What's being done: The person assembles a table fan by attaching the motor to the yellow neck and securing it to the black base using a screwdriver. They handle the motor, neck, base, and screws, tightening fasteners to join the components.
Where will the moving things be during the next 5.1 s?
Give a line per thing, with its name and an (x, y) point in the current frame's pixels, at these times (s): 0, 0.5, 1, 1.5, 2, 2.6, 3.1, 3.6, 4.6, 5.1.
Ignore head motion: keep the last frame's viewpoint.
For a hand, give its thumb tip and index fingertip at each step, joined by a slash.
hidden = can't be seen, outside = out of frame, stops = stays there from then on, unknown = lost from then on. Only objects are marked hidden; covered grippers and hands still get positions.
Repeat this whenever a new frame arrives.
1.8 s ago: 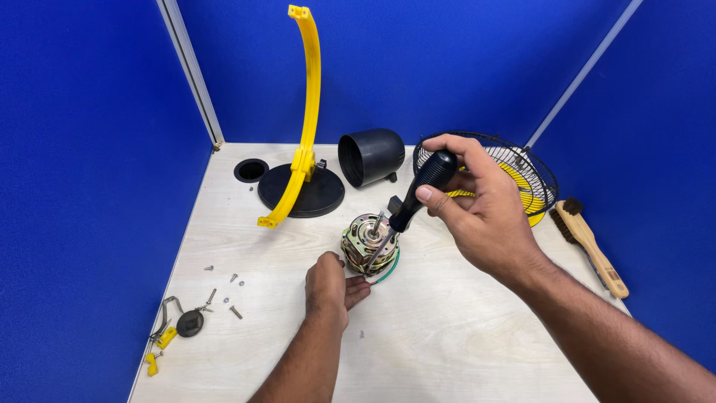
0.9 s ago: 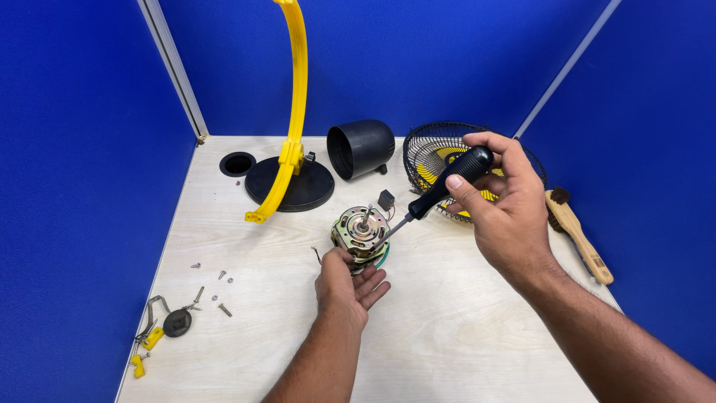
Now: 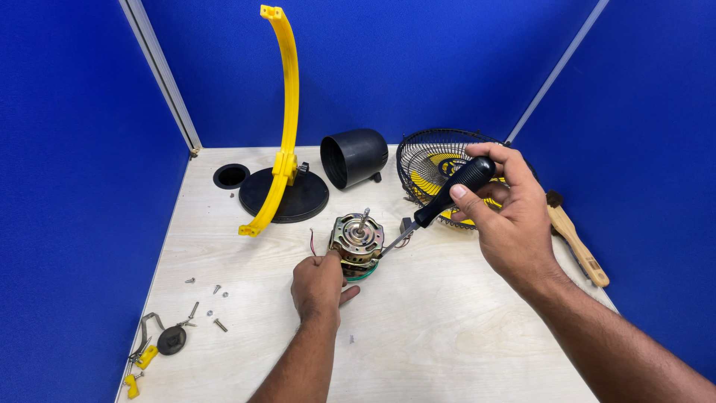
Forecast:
black-handled screwdriver: (440, 203) (440, 204) (435, 211) (434, 213) (434, 213) (433, 214) (433, 219) (438, 223) (438, 236) (483, 255)
long steel bolt: (220, 325) (220, 325) (220, 325) (220, 325) (220, 325) (220, 325) (220, 325) (220, 325) (220, 325) (178, 309)
left hand: (334, 258)/(340, 266) (334, 255)/(330, 251) (332, 255)/(330, 248) (341, 254)/(338, 247) (336, 251)/(338, 249) (325, 235)/(326, 235) (336, 286)/(332, 280) (341, 280)/(335, 279) (295, 311)/(272, 277) (276, 295)/(222, 268)
right hand: (460, 188)/(468, 153) (458, 189)/(467, 153) (453, 198)/(460, 164) (454, 200)/(460, 164) (452, 201)/(458, 166) (452, 202)/(459, 167) (449, 207)/(456, 172) (455, 210)/(461, 176) (456, 222)/(464, 189) (525, 251)/(529, 243)

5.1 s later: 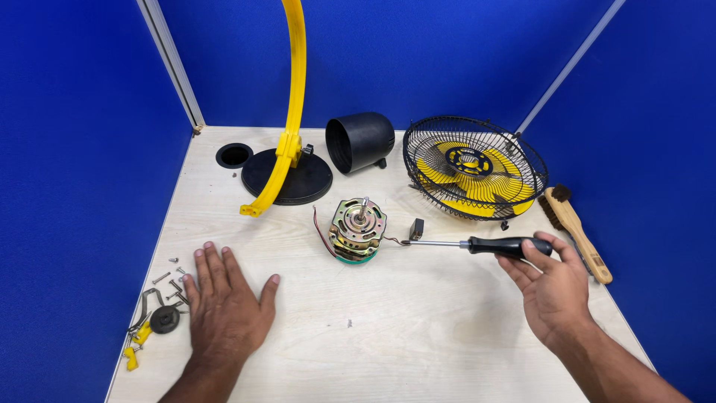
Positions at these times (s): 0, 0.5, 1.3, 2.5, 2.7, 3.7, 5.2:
black-handled screwdriver: (486, 245) (495, 269) (484, 254) (499, 233) stops
brass motor front cover: (359, 222) (359, 222) (359, 222) (364, 214) (363, 214) (339, 144) (293, 223)
left hand: (274, 276)/(221, 247) (332, 286)/(292, 248) (331, 286)/(292, 249) (387, 245)/(345, 195) (386, 246)/(345, 198) (346, 130)/(322, 145) (347, 241)/(327, 241)
right hand: (529, 243)/(534, 235) (535, 279)/(535, 283) (502, 279)/(532, 289) (474, 298)/(482, 296) stops

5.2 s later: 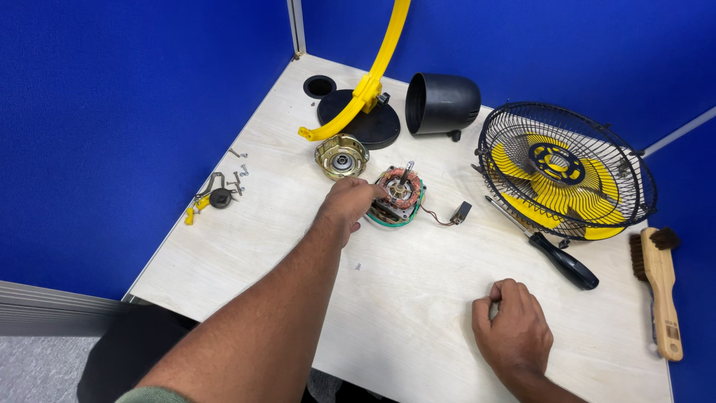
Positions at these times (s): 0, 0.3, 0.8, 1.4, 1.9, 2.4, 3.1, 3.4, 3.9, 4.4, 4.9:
copper-wound stator with wires: (397, 193) (397, 191) (397, 192) (394, 192) (395, 189) (403, 187) (443, 124) (494, 105) (460, 173) (424, 171) (421, 167)
rotor with steel shaft: (399, 189) (399, 189) (399, 189) (399, 189) (401, 191) (409, 193) (399, 195) (398, 196) (392, 199) (388, 197) (384, 194)
left hand: (384, 194)/(368, 188) (387, 188)/(375, 187) (390, 193)/(375, 188) (387, 194)/(375, 188) (389, 226)/(376, 189) (382, 211)/(383, 181) (367, 199)/(374, 189) (374, 203)/(371, 191) (367, 209)/(366, 209) (369, 210)/(364, 210) (364, 204)/(362, 204)
right hand: (485, 301)/(495, 302) (485, 301)/(494, 302) (486, 301)/(495, 302) (484, 303)/(494, 307) (451, 262)/(468, 250) (383, 219)/(420, 172) (440, 144)/(467, 113) (520, 101)/(501, 108) (452, 171)/(487, 182) (428, 198)/(456, 173) (428, 213)/(453, 183)

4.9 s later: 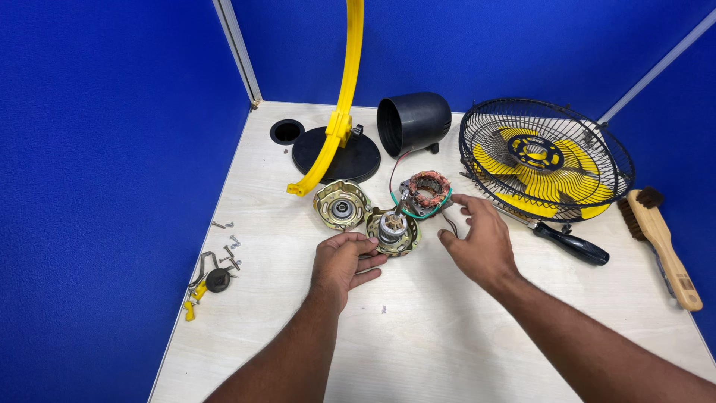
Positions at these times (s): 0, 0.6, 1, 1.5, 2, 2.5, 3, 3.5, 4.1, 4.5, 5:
brass motor front cover: (341, 206) (341, 206) (341, 206) (341, 206) (341, 206) (341, 206) (347, 200) (354, 201) (383, 192) (394, 164) (395, 214)
brass motor rear housing: (393, 235) (390, 245) (395, 239) (399, 242) (387, 245) (326, 251) (307, 226) (320, 228) (395, 232) (404, 207) (422, 264)
copper-wound stator with wires: (426, 193) (426, 193) (426, 193) (426, 193) (426, 193) (426, 193) (426, 193) (426, 193) (431, 171) (435, 151) (435, 156)
rotor with steel shaft: (392, 225) (401, 231) (411, 226) (413, 229) (420, 212) (402, 232) (382, 216) (390, 215) (423, 208) (426, 182) (423, 190)
left hand: (374, 241)/(372, 242) (381, 245)/(377, 244) (393, 227)/(378, 235) (392, 232)/(373, 230) (373, 244)/(372, 245) (304, 236)/(306, 231) (312, 230)/(266, 209) (349, 246)/(284, 216) (407, 252)/(357, 199) (414, 225)/(381, 173) (362, 201)/(343, 185)
right hand: (442, 232)/(455, 196) (391, 248)/(403, 225) (403, 243)/(408, 218) (405, 249)/(408, 217) (413, 230)/(419, 201) (396, 242)/(411, 223) (400, 243)/(398, 213) (432, 255)/(444, 210) (424, 234)/(435, 183) (432, 212)/(438, 166) (447, 226)/(444, 202)

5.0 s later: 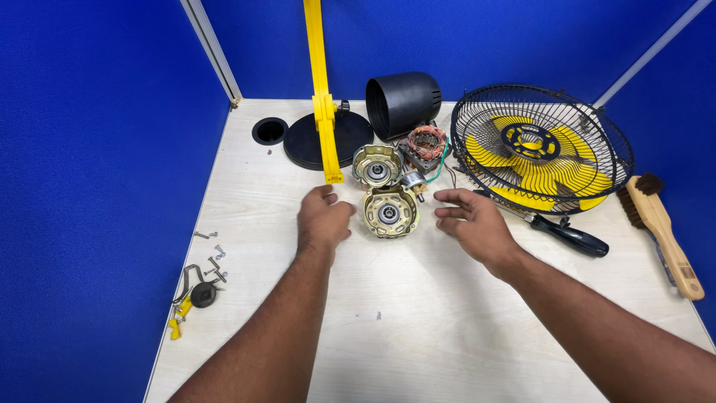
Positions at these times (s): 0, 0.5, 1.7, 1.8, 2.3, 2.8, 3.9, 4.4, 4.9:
yellow fan neck with black base: (324, 111) (320, 124) (297, 193) (296, 195) (295, 213) (298, 216) (296, 215) (297, 213) (294, 209)
black clamp knob: (345, 105) (345, 105) (319, 191) (318, 195) (314, 213) (301, 218) (286, 214) (302, 201) (299, 193)
left hand: (350, 203)/(330, 187) (324, 180)/(321, 175) (314, 214)/(281, 172) (315, 216)/(282, 175) (318, 232)/(285, 189) (326, 236)/(293, 190) (323, 238)/(297, 194) (320, 239)/(293, 196) (320, 237)/(298, 193)
right hand: (441, 225)/(436, 199) (531, 253)/(526, 235) (483, 245)/(484, 229) (452, 239)/(450, 221) (333, 217)/(336, 189) (326, 206)/(323, 203) (325, 211)/(325, 200) (327, 219)/(322, 203) (328, 223)/(323, 206)

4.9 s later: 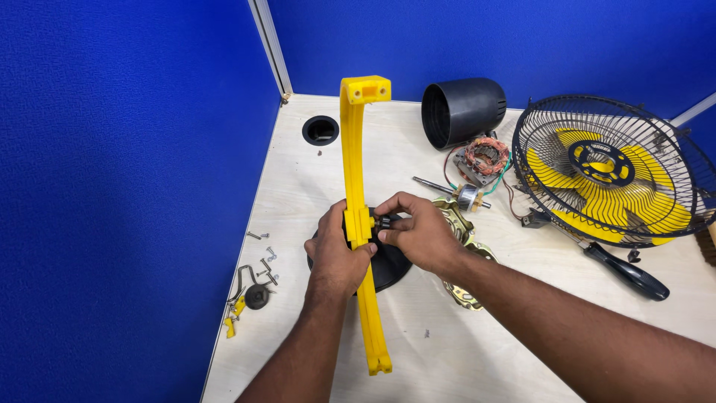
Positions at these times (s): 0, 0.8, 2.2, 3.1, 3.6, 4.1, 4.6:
black clamp knob: (385, 223) (383, 221) (384, 223) (382, 222) (381, 224) (384, 222) (416, 215)
right hand: (383, 236)/(378, 217) (387, 234)/(381, 215) (382, 234)/(382, 204) (379, 217)/(377, 219) (381, 220)/(376, 222) (381, 207)/(377, 216) (409, 227)/(409, 206)

